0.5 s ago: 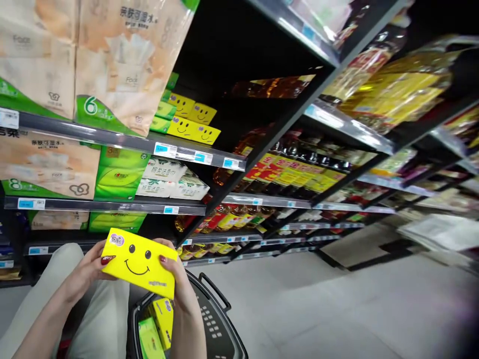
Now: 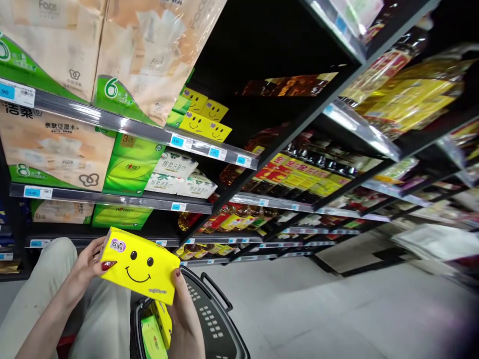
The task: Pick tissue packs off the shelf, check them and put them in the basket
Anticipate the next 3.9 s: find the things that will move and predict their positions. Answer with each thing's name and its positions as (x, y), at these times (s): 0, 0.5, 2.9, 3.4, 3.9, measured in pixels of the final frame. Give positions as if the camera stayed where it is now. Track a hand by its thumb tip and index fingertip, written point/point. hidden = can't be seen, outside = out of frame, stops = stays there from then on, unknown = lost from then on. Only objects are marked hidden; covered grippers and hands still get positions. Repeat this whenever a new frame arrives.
yellow smiley tissue pack: (140, 265) (137, 276) (134, 284) (125, 270) (139, 285)
left hand: (109, 260)/(111, 239) (102, 296)/(111, 236) (111, 300)/(118, 241) (108, 242)/(110, 251) (117, 306)/(123, 251)
right hand: (172, 265)/(155, 251) (161, 312)/(165, 249) unknown

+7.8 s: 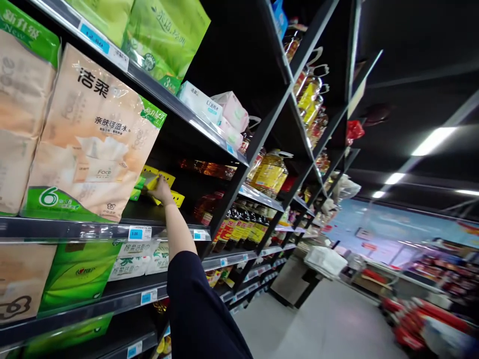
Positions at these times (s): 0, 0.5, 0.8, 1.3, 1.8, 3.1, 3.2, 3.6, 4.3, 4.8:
yellow smiley tissue pack: (156, 185) (215, 264) outside outside outside outside outside outside outside outside
right hand: (149, 186)/(155, 178) (223, 282)/(216, 256) outside/(108, 335) outside outside outside outside/(66, 358) outside/(70, 354) outside/(79, 341) outside/(94, 340)

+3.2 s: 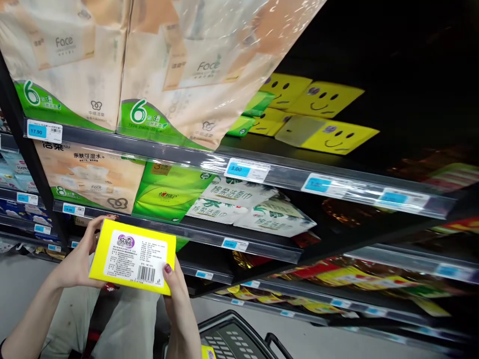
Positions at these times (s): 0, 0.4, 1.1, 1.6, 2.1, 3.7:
yellow smiley tissue pack: (133, 256) (135, 255) (136, 259) (144, 278) (145, 281) hidden
left hand: (112, 284)/(109, 218) (112, 280)/(108, 217) (109, 249)/(118, 222) (106, 301)/(115, 227) (106, 302)/(116, 229) (94, 300)/(100, 287)
right hand: (165, 260)/(156, 244) (176, 270)/(159, 244) (165, 286)/(166, 239) (177, 323)/(179, 243) (176, 326)/(179, 247) unknown

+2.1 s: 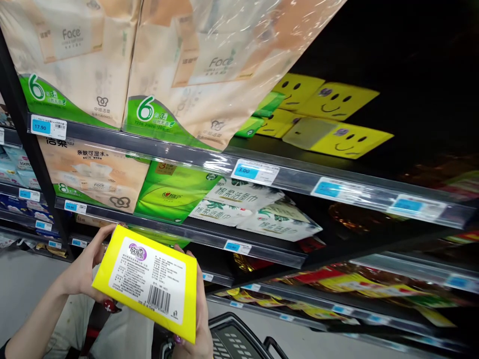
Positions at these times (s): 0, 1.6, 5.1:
yellow smiley tissue pack: (341, 139) (341, 139) (167, 309)
left hand: (107, 302)/(118, 228) (94, 297)/(100, 285) (122, 319)/(127, 234)

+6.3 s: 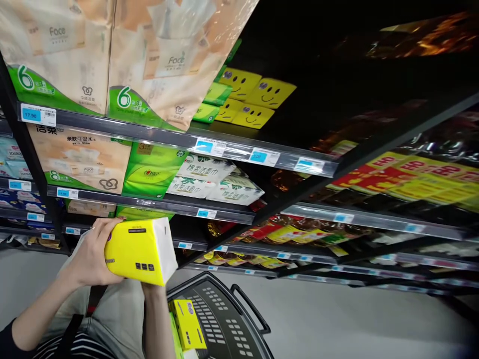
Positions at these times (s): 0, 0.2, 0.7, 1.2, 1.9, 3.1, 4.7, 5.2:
yellow smiley tissue pack: (140, 251) (136, 246) (142, 244) (126, 244) (134, 249) (226, 348) hidden hidden
green tissue pack: hidden hidden hidden hidden hidden hidden (238, 32) (245, 91)
left hand: (121, 266)/(123, 221) (114, 255)/(126, 221) (123, 255)/(134, 220) unknown

